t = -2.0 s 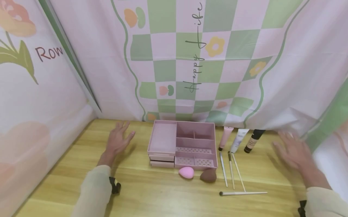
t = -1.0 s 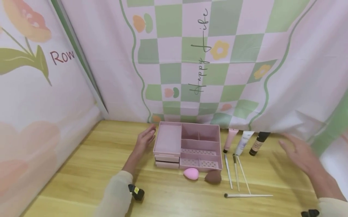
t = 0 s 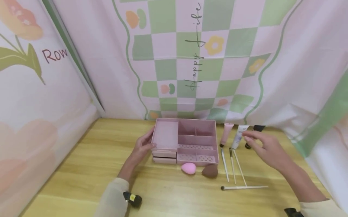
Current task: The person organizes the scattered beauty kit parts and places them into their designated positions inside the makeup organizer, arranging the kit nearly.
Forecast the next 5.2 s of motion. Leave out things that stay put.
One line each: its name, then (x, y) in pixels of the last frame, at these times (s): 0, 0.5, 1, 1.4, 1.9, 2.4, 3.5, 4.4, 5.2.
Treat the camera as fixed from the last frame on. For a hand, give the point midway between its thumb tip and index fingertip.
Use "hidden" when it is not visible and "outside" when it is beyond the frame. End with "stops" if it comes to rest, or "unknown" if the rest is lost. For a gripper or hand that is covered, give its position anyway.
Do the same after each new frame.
thin white makeup brush: (240, 168) (240, 168) (240, 168) (240, 168) (240, 168) (240, 169) (241, 167) (236, 159) (218, 146)
right hand: (251, 136) (246, 153) (248, 163) (250, 167) (249, 173) (251, 174) (250, 172) (247, 165) (227, 151)

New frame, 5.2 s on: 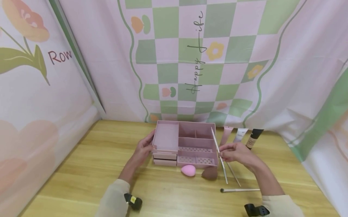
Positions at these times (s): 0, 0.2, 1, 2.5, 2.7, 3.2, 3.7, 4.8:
thin white makeup brush: (217, 148) (214, 146) (203, 142) (179, 139) (176, 137) (171, 134) (166, 131) (162, 134)
right hand: (227, 153) (223, 151) (210, 147) (186, 143) (184, 142) (178, 138) (173, 135) (169, 140)

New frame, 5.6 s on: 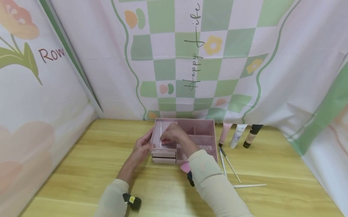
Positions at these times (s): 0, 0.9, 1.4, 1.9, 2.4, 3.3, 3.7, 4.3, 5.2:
right hand: (168, 139) (169, 137) (173, 132) (190, 136) (212, 142) (237, 156) (240, 161) (240, 168) (240, 172)

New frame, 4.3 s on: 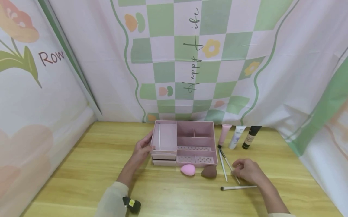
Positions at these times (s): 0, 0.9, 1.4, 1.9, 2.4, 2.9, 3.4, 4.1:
white makeup brush with dark bristles: (231, 166) (231, 166) (230, 166) (231, 166) (230, 166) (228, 164) (225, 159) (221, 155)
right hand: (240, 169) (239, 173) (239, 173) (240, 172) (239, 171) (237, 169) (236, 165) (231, 162)

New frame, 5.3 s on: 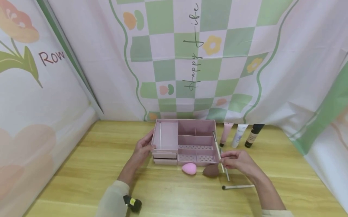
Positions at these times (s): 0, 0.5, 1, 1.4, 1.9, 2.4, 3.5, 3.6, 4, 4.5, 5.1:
white makeup brush with dark bristles: (219, 153) (215, 151) (209, 147) (204, 144) (198, 140) (192, 137) (178, 130) (176, 130) (170, 128) (167, 131) (166, 133)
right hand: (228, 160) (224, 158) (218, 154) (212, 151) (206, 146) (200, 143) (185, 136) (184, 135) (178, 133) (175, 136) (174, 139)

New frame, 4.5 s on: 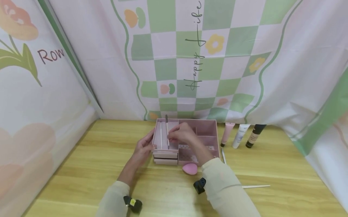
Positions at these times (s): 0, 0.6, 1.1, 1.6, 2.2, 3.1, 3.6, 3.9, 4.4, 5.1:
right hand: (176, 136) (175, 139) (175, 140) (175, 140) (175, 136) (200, 135) (220, 141) (228, 147) (236, 159) (234, 169)

